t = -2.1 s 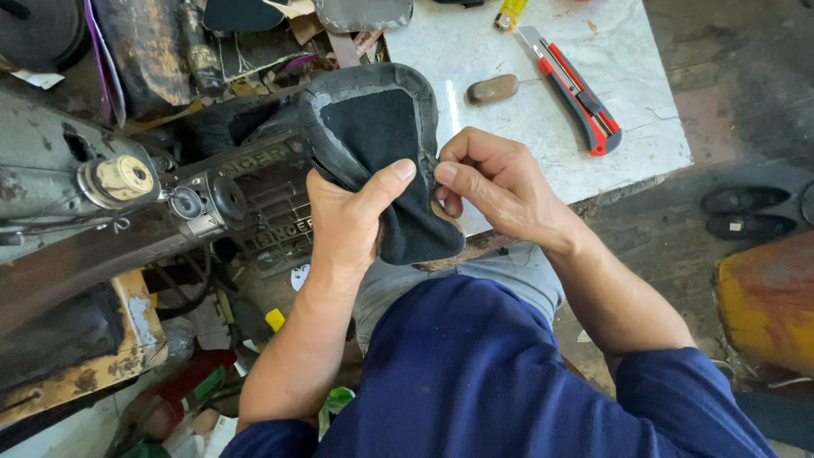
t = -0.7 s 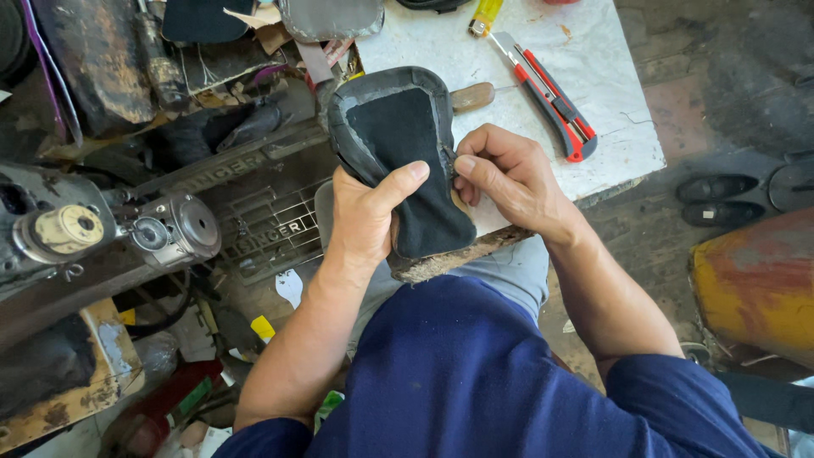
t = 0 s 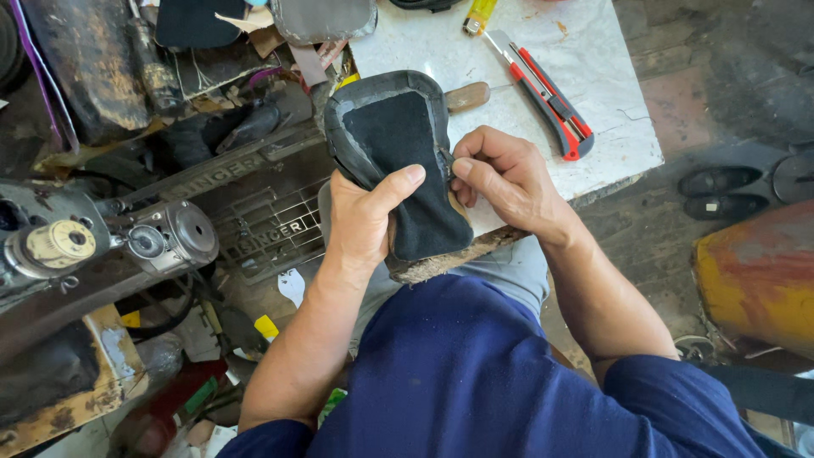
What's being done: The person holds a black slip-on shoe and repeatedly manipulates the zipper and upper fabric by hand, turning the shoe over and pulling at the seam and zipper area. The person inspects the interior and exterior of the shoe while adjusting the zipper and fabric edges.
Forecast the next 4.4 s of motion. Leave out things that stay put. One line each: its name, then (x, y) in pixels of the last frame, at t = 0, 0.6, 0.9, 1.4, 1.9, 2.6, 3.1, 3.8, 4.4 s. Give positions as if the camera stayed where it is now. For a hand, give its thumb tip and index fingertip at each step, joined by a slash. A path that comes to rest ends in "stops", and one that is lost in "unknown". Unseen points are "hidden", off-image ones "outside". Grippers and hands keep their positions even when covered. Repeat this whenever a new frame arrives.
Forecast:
black zippered slip-on shoe: (398, 160) (402, 164) (404, 168) (402, 171) (403, 170) (407, 180) (420, 170) (416, 166) (434, 176)
left hand: (433, 171)/(408, 138) (427, 173)/(403, 136) (431, 179)/(409, 140) (417, 184)/(406, 146) (424, 181)/(402, 143) (436, 203)/(411, 154) (402, 208)/(378, 167) (394, 190)/(374, 146) (442, 208)/(408, 213)
right hand: (459, 164)/(456, 173) (460, 166)/(455, 174) (462, 167)/(458, 174) (460, 169)/(458, 177) (461, 168)/(454, 175) (461, 199)/(469, 199) (486, 177)/(497, 188) (469, 184)/(480, 186) (446, 211)/(455, 211)

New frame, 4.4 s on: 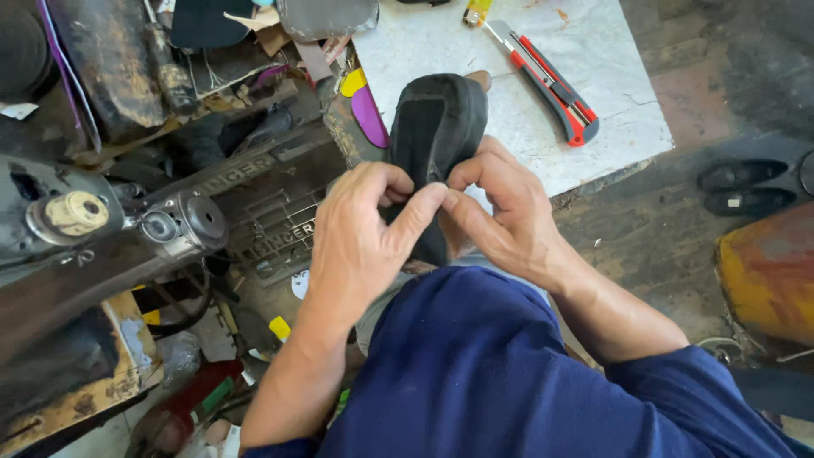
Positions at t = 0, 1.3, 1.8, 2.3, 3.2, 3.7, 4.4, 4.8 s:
black zippered slip-on shoe: (432, 159) (441, 206) (459, 265) (450, 235) (433, 229) (431, 218) (434, 237) (428, 249)
left hand: (441, 190)/(408, 198) (470, 274)/(424, 266) (458, 295)/(425, 325) (428, 232)/(404, 278) (410, 214)/(395, 242) (438, 224)/(401, 245) (443, 241)/(420, 229) (421, 215)/(397, 245)
right hand: (445, 193)/(454, 195) (454, 268)/(490, 262) (465, 277)/(485, 307) (454, 248)/(478, 278) (433, 245)/(460, 265) (437, 236)/(456, 230) (441, 229)/(458, 243) (442, 235)/(465, 247)

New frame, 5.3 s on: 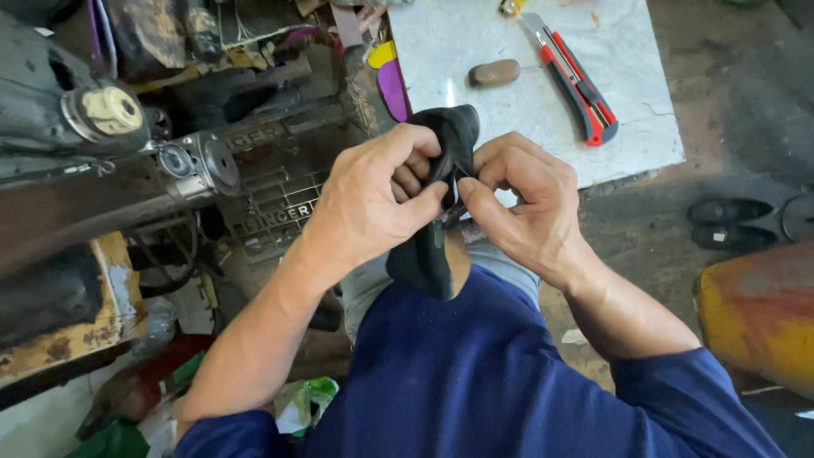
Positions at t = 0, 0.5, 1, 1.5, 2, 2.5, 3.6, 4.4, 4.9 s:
black zippered slip-on shoe: (440, 204) (436, 203) (408, 201) (441, 201) (450, 215) (456, 218) (478, 215) (528, 169) (525, 173)
left hand: (447, 188)/(434, 154) (421, 179)/(417, 175) (398, 174)/(393, 168) (434, 181)/(419, 188) (457, 181)/(434, 191) (469, 198)/(421, 202) (452, 175)/(460, 155) (461, 204)/(448, 202) (465, 216)/(459, 214)
right hand: (459, 176)/(482, 196) (465, 175)/(486, 193) (455, 174)/(480, 173) (467, 177)/(499, 148) (486, 188)/(499, 155) (502, 176)/(503, 143) (491, 181)/(492, 151) (495, 215)/(479, 197) (490, 217)/(485, 215)

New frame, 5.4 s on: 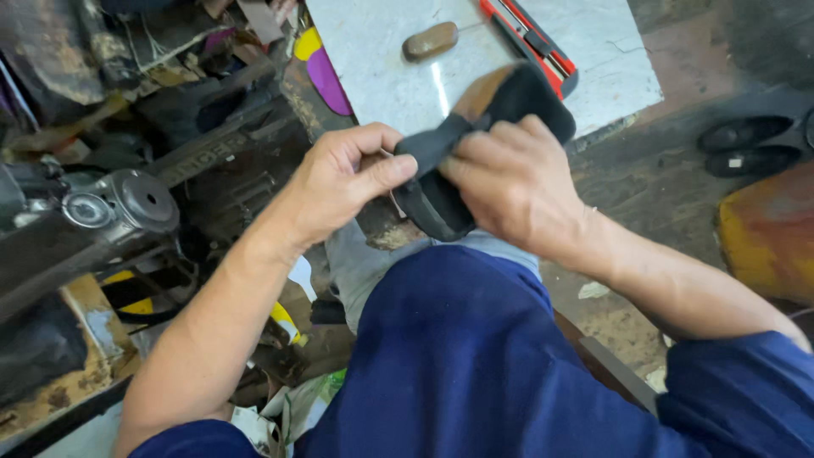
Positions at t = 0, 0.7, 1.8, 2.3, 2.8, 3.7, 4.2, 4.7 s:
black zippered slip-on shoe: (473, 134) (490, 127) (494, 118) (498, 183) (457, 206) (463, 219) (450, 223) (419, 222)
left hand: (414, 163)/(417, 164) (425, 185)/(421, 195) (429, 162)/(437, 136) (416, 180)/(452, 175) (406, 180)/(389, 144) (451, 209)/(414, 169) (402, 153)/(378, 180) (364, 164)/(377, 203)
right hand: (455, 179)/(447, 173) (439, 192)/(447, 192) (445, 163)/(458, 183) (430, 171)/(415, 170) (415, 170)/(418, 122) (462, 187)/(450, 143) (439, 195)/(443, 163) (458, 180)/(464, 191)

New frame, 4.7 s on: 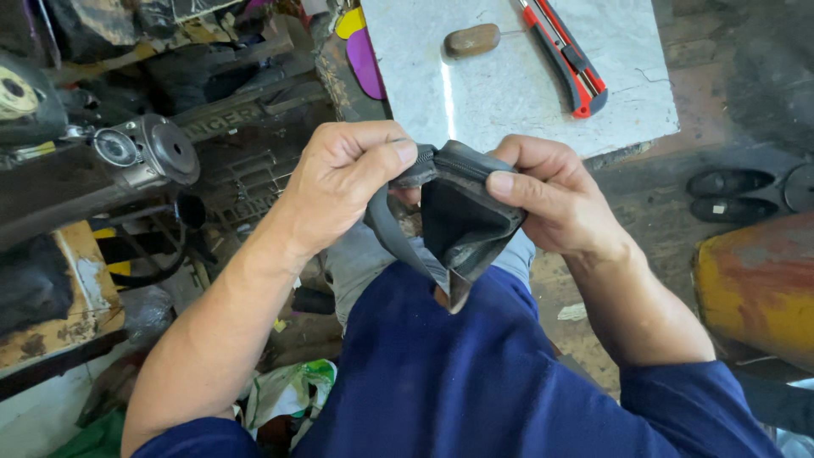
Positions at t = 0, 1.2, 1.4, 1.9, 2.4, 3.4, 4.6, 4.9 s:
black zippered slip-on shoe: (453, 214) (506, 287) (480, 264) (474, 260) (440, 226) (437, 207) (439, 231) (456, 255)
left hand: (410, 149)/(416, 189) (468, 282)/(446, 304) (429, 267)/(417, 288) (473, 240)/(407, 259) (454, 309)/(440, 293) (416, 239)/(388, 240) (421, 251)/(377, 264) (423, 280)/(409, 303)
right hand: (497, 179)/(498, 191) (556, 275)/(610, 277) (558, 248)/(556, 247) (529, 257)/(547, 249) (464, 327)/(496, 306) (484, 231)/(510, 219) (445, 256)/(502, 241) (476, 270)/(511, 239)

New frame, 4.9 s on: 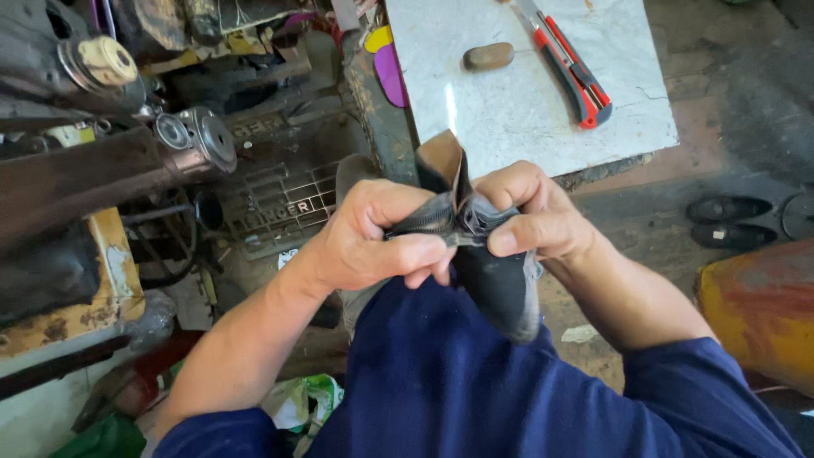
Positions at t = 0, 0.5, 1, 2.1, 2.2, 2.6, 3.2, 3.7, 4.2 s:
black zippered slip-on shoe: (477, 235) (475, 246) (455, 219) (487, 220) (497, 230) (496, 246) (484, 200) (460, 132) (516, 144)
left hand: (449, 253)/(434, 276) (409, 239)/(405, 260) (419, 229)/(410, 197) (442, 202)/(419, 224) (439, 211)/(418, 236) (434, 241)/(411, 259) (440, 187)/(465, 178) (570, 213)/(573, 192) (513, 90)/(504, 62)
right hand: (494, 252)/(526, 228) (513, 242)/(514, 212) (477, 240)/(476, 194) (452, 213)/(498, 195) (467, 222)/(507, 199) (472, 238)/(504, 209) (493, 164)/(471, 144) (525, 111)/(479, 105) (508, 115)/(482, 101)

